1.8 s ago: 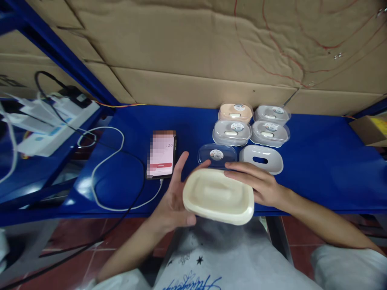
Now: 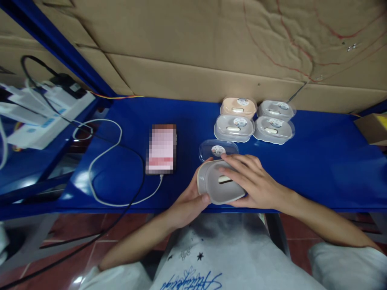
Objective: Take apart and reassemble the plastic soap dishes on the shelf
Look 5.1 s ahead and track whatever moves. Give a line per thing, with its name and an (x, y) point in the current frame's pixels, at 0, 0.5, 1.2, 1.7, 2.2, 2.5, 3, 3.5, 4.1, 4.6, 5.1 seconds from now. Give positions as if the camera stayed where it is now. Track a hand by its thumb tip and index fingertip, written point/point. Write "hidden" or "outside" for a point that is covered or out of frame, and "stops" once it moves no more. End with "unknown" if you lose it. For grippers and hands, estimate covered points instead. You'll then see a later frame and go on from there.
cream soap dish base: (218, 184) (222, 181) (220, 181) (219, 181) (199, 166) (201, 175) (211, 170) (215, 173) (215, 174) (214, 174) (217, 153)
grey slotted soap tray: (222, 181) (225, 179) (221, 179) (219, 179) (199, 166) (201, 176) (211, 169) (215, 171) (214, 173) (214, 173) (216, 151)
clear soap dish lid: (219, 150) (219, 150) (219, 150) (219, 150) (232, 160) (233, 155) (239, 161) (220, 170) (219, 173) (216, 172) (216, 147)
left hand: (210, 193)/(213, 159) (203, 183)/(216, 170) (199, 173)/(213, 168) (212, 200)/(213, 166) (175, 168)/(180, 152) (173, 170)/(181, 160) (187, 167)/(193, 158) (194, 170)/(200, 160) (194, 174)/(201, 161) (207, 188)/(199, 161) (190, 169)/(198, 156)
right hand: (226, 200)/(217, 170) (226, 200)/(223, 167) (226, 197)/(224, 174) (223, 199)/(218, 170) (224, 176)/(222, 150) (233, 171)/(232, 146) (236, 185)/(242, 147) (223, 195)/(224, 161) (222, 196)/(224, 168) (221, 194)/(220, 169) (222, 171)/(219, 142)

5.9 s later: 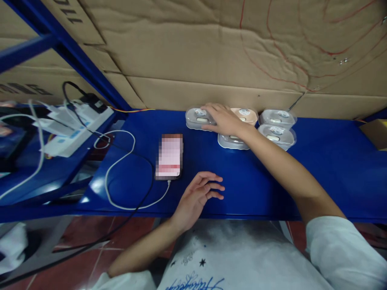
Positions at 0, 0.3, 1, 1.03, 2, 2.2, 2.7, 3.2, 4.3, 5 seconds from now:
cream soap dish base: (234, 140) (234, 144) (234, 193) (234, 193) (228, 189) (226, 189) (229, 201) (232, 198) (231, 199) (221, 188)
grey slotted soap tray: (233, 139) (234, 141) (234, 191) (234, 192) (229, 188) (227, 188) (228, 186) (224, 148) (206, 141) (206, 141)
clear soap dish lid: (233, 136) (235, 138) (235, 183) (235, 182) (229, 139) stops
left hand: (210, 184)/(215, 179) (212, 187)/(217, 180) (224, 206)/(214, 170) (224, 207)/(214, 169) (220, 204)/(213, 167) (224, 211)/(213, 168) (225, 209)/(210, 166) (226, 214)/(234, 196) (228, 220)/(230, 189) (210, 179)/(214, 173)
right hand: (203, 127)/(200, 111) (222, 153)/(218, 133) (239, 206)/(224, 167) (239, 205)/(224, 166) (239, 208)/(219, 170) (232, 210)/(216, 180) (232, 206)/(220, 182) (223, 165)/(220, 143) (216, 167)/(207, 149) (225, 202)/(214, 165)

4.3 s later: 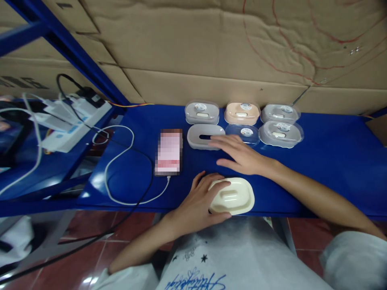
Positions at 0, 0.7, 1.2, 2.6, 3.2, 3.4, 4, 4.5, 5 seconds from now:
cream soap dish base: (231, 196) (216, 183) (219, 181) (219, 178) (219, 180) (219, 181) (223, 179) (227, 134) (228, 133)
grey slotted soap tray: (206, 137) (206, 137) (214, 140) (219, 178) (219, 180) (219, 181) (223, 178) (227, 133) (228, 132)
clear soap dish lid: (242, 135) (242, 135) (242, 135) (242, 151) (221, 179) (220, 180) (225, 176) (228, 130) (229, 129)
cream soap dish base: (279, 135) (279, 135) (279, 135) (279, 135) (279, 135) (279, 135) (279, 135) (279, 135) (283, 146)
grey slotted soap tray: (281, 135) (281, 135) (281, 135) (281, 135) (281, 135) (281, 135) (281, 135) (281, 135) (283, 144)
clear soap dish lid: (282, 131) (282, 131) (282, 131) (282, 131) (282, 131) (282, 131) (282, 131) (282, 131) (285, 141)
left hand: (228, 216)/(230, 186) (210, 176)/(214, 170) (204, 171)/(213, 169) (202, 173)/(211, 168) (200, 168)/(215, 170) (200, 167)/(215, 170) (201, 168)/(215, 168) (204, 174)/(219, 165) (212, 179)/(223, 169)
right hand: (217, 164)/(207, 145) (225, 199)/(214, 161) (224, 154)/(216, 144) (242, 164)/(237, 140) (229, 202)/(219, 171) (229, 203)/(218, 172) (231, 198)/(223, 161) (230, 148)/(227, 119) (278, 155)/(278, 131)

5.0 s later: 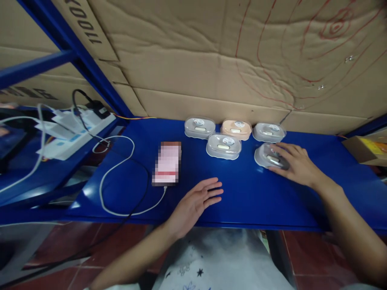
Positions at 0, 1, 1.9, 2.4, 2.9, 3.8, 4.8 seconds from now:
cream soap dish base: (272, 160) (229, 198) (221, 199) (225, 201) (226, 194) (217, 192) (221, 183)
grey slotted soap tray: (272, 158) (229, 198) (234, 181) (242, 167) (244, 166) (231, 180) (219, 184)
clear soap dish lid: (273, 155) (259, 154) (261, 152) (261, 152) (261, 152) (261, 152) (260, 155)
left hand: (208, 188)/(219, 179) (222, 221)/(219, 181) (220, 214)/(208, 173) (220, 223)/(225, 189) (212, 208)/(203, 169) (196, 178)/(208, 170) (200, 181)/(212, 175)
right hand: (269, 168)/(268, 146) (254, 168)/(250, 149) (237, 200)/(228, 175) (242, 185)/(235, 163) (232, 223)/(225, 185) (238, 200)/(232, 189) (255, 166)/(255, 147)

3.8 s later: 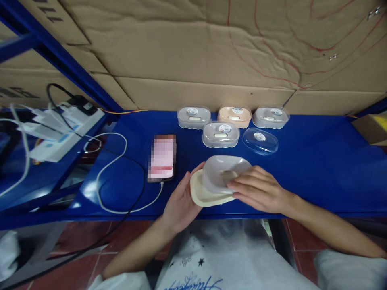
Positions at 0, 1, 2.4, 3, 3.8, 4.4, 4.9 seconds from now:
cream soap dish base: (220, 136) (220, 136) (220, 136) (220, 136) (217, 182) (216, 185) (219, 189)
grey slotted soap tray: (221, 135) (221, 135) (221, 135) (221, 135) (218, 182) (216, 185) (219, 189)
clear soap dish lid: (221, 132) (221, 132) (221, 132) (221, 132) (218, 177) (221, 158) (223, 145)
cream soap dish base: (212, 188) (214, 179) (253, 159) (262, 148) stops
grey slotted soap tray: (227, 174) (214, 179) (253, 158) (263, 147) stops
clear soap dish lid: (261, 140) (259, 144) (254, 154) (264, 144) stops
left hand: (192, 173)/(204, 164) (196, 175)/(209, 168) (207, 182)/(219, 172) (209, 192)/(217, 177) (213, 200)/(198, 163) (212, 203)/(197, 163) (215, 208)/(206, 170)
right hand: (237, 193)/(228, 183) (255, 156)/(255, 136) (255, 173)/(250, 149) (231, 159)/(225, 140) (232, 200)/(216, 173) (229, 176)/(220, 152) (226, 177)/(217, 159)

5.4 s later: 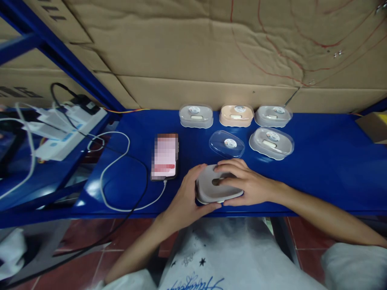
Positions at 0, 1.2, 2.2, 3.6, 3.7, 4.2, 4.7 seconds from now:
cream soap dish base: (219, 192) (221, 197) (204, 177) (207, 172) (207, 172) (216, 181) (217, 182)
grey slotted soap tray: (220, 183) (229, 155) (228, 154) (206, 172) (207, 172) (216, 181) (216, 183)
clear soap dish lid: (227, 143) (227, 143) (227, 143) (227, 143) (227, 143) (234, 146) (218, 181)
left hand: (219, 205)/(204, 165) (217, 212)/(218, 179) (187, 178)/(196, 160) (192, 169)/(195, 158) (191, 169)/(195, 158) (196, 173)/(205, 170) (194, 173)/(208, 174)
right hand: (225, 205)/(217, 187) (231, 221)/(215, 177) (230, 175)/(226, 163) (230, 160)/(227, 138) (230, 158)/(228, 138) (233, 166)/(233, 138) (227, 205)/(214, 176)

